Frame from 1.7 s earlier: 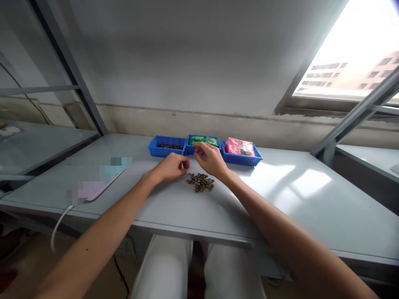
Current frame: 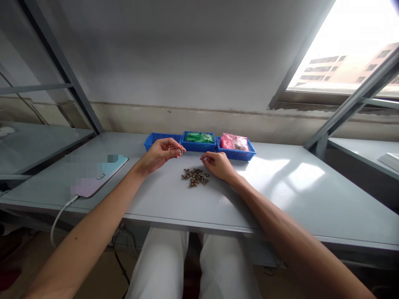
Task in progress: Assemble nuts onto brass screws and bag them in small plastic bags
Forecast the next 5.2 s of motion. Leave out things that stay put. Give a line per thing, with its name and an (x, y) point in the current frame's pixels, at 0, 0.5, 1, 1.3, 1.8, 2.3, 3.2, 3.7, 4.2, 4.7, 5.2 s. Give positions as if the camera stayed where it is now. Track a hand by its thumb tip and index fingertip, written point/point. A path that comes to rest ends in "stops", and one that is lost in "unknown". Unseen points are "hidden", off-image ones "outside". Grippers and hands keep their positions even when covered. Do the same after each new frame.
brass screw: (183, 150) (179, 143) hidden hidden hidden hidden hidden hidden hidden hidden hidden
brass screw: hidden hidden hidden hidden (199, 169) (197, 161) (204, 154) (181, 128) hidden hidden hidden
brass screw: hidden hidden hidden hidden hidden hidden hidden hidden hidden (186, 166) (191, 158)
left hand: (182, 152)/(179, 150) (180, 145)/(175, 145) (181, 154)/(182, 154) (184, 170)/(189, 170) (188, 170)/(189, 171) (188, 169)/(188, 171) (187, 169)/(187, 170) (184, 165)/(186, 167) (184, 166)/(187, 168) (185, 165)/(187, 167) (191, 160)/(190, 161)
right hand: (205, 161)/(201, 162) (204, 162)/(200, 163) (203, 167)/(198, 167) (204, 171)/(198, 171) (203, 169)/(200, 170) (199, 158)/(200, 160) (207, 153)/(207, 149) (182, 127)/(185, 122) (195, 141)/(195, 140) (199, 160)/(199, 160) (199, 161)/(198, 162)

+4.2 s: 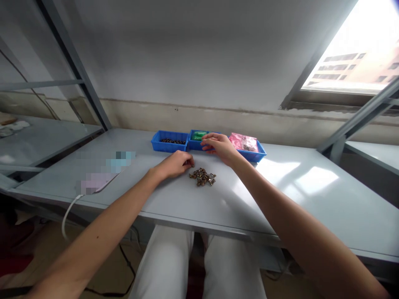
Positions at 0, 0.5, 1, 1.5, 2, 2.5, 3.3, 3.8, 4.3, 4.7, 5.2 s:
brass screw: hidden (192, 165) (199, 157) (197, 150) (197, 150) (186, 134) hidden hidden hidden hidden hidden
brass screw: hidden hidden hidden hidden hidden hidden (211, 164) (209, 157) (212, 154) (198, 156) hidden
left hand: (191, 166)/(194, 167) (192, 164)/(193, 167) (199, 160)/(197, 160) (199, 153)/(198, 155) (199, 152)/(198, 154) (185, 138)/(186, 139) (200, 167)/(198, 170) (203, 170)/(199, 173) (203, 170)/(199, 172) (203, 168)/(198, 172) (201, 163)/(198, 166)
right hand: (203, 140)/(203, 139) (207, 159)/(206, 160) (207, 160)/(206, 161) (207, 160)/(206, 162) (207, 162)/(205, 162) (211, 165)/(208, 165) (211, 165)/(210, 166) (212, 152)/(211, 155) (213, 150)/(213, 153) (198, 155)/(199, 152) (197, 130)/(196, 128)

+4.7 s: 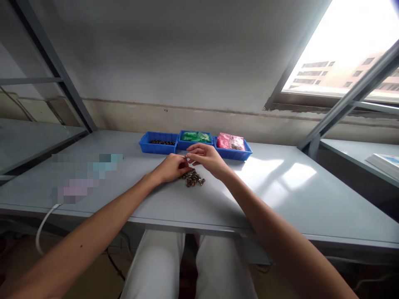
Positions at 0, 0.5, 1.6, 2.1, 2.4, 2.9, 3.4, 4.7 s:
brass screw: hidden hidden hidden hidden hidden (194, 167) (203, 152) (189, 132)
left hand: (192, 168)/(188, 173) (190, 163)/(188, 166) (179, 144)/(180, 145) (179, 142)/(174, 146) (170, 137)/(166, 136) (183, 169)/(186, 170) (187, 173)/(188, 173) (184, 171)/(185, 171)
right hand: (187, 155)/(188, 152) (186, 130)/(185, 128) (197, 168)/(193, 168) (196, 168)/(193, 170) (195, 169)/(193, 171) (196, 166)/(195, 167) (206, 147)/(205, 152) (190, 130)/(190, 133)

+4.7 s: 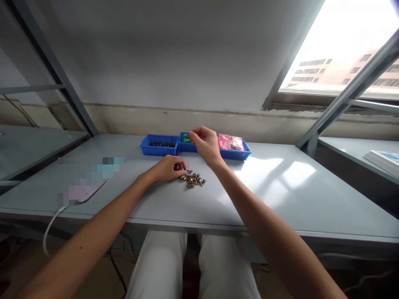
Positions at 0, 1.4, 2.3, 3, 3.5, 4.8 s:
brass screw: (185, 172) (181, 150) hidden hidden hidden hidden
brass screw: hidden hidden hidden (190, 168) (193, 160) (189, 152)
left hand: (185, 172)/(186, 173) (178, 150)/(177, 148) (159, 133)/(157, 132) (180, 161)/(183, 161) (185, 173)/(187, 175) (184, 177)/(186, 179)
right hand: (189, 132)/(189, 136) (199, 160)/(196, 162) (194, 169)/(189, 169) (193, 166)/(190, 168) (200, 150)/(200, 156) (188, 148)/(190, 152)

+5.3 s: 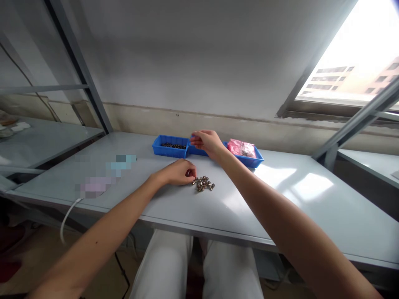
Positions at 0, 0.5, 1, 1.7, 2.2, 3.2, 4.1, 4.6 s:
brass screw: hidden (194, 179) (198, 157) (192, 147) hidden hidden hidden hidden
brass screw: hidden hidden (186, 182) (186, 182) (186, 182) (190, 183) (191, 148) (186, 143)
left hand: (192, 179)/(194, 181) (192, 179)/(194, 181) (198, 160)/(197, 162) (193, 151)/(192, 151) (180, 148)/(181, 148) (185, 183)/(183, 184) (191, 153)/(184, 158) (186, 147)/(181, 149)
right hand: (193, 132)/(192, 135) (204, 165)/(204, 169) (206, 163)/(206, 166) (208, 163)/(207, 166) (205, 169)/(203, 171) (205, 175)/(203, 176) (205, 175)/(202, 175) (205, 181)/(204, 179)

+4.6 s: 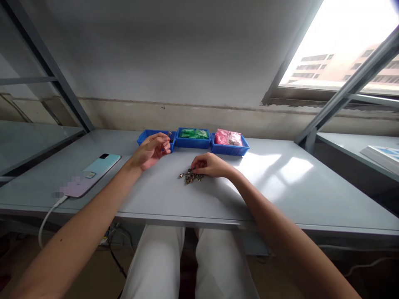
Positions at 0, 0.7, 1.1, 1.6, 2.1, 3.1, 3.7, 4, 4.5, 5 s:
pink and teal smartphone: (90, 175) (90, 175) (92, 172) (93, 172) (86, 171) (72, 168) (81, 172) (82, 174) (86, 175) (87, 176)
brass screw: hidden hidden hidden (187, 166) (182, 158) stops
left hand: (170, 139)/(165, 142) (167, 144)/(161, 154) (113, 167)/(96, 156) (108, 169)/(89, 161) unknown
right hand: (194, 172)/(192, 171) (196, 171)/(193, 171) (196, 171)/(193, 172) (193, 171)/(190, 172) (183, 161)/(185, 164) stops

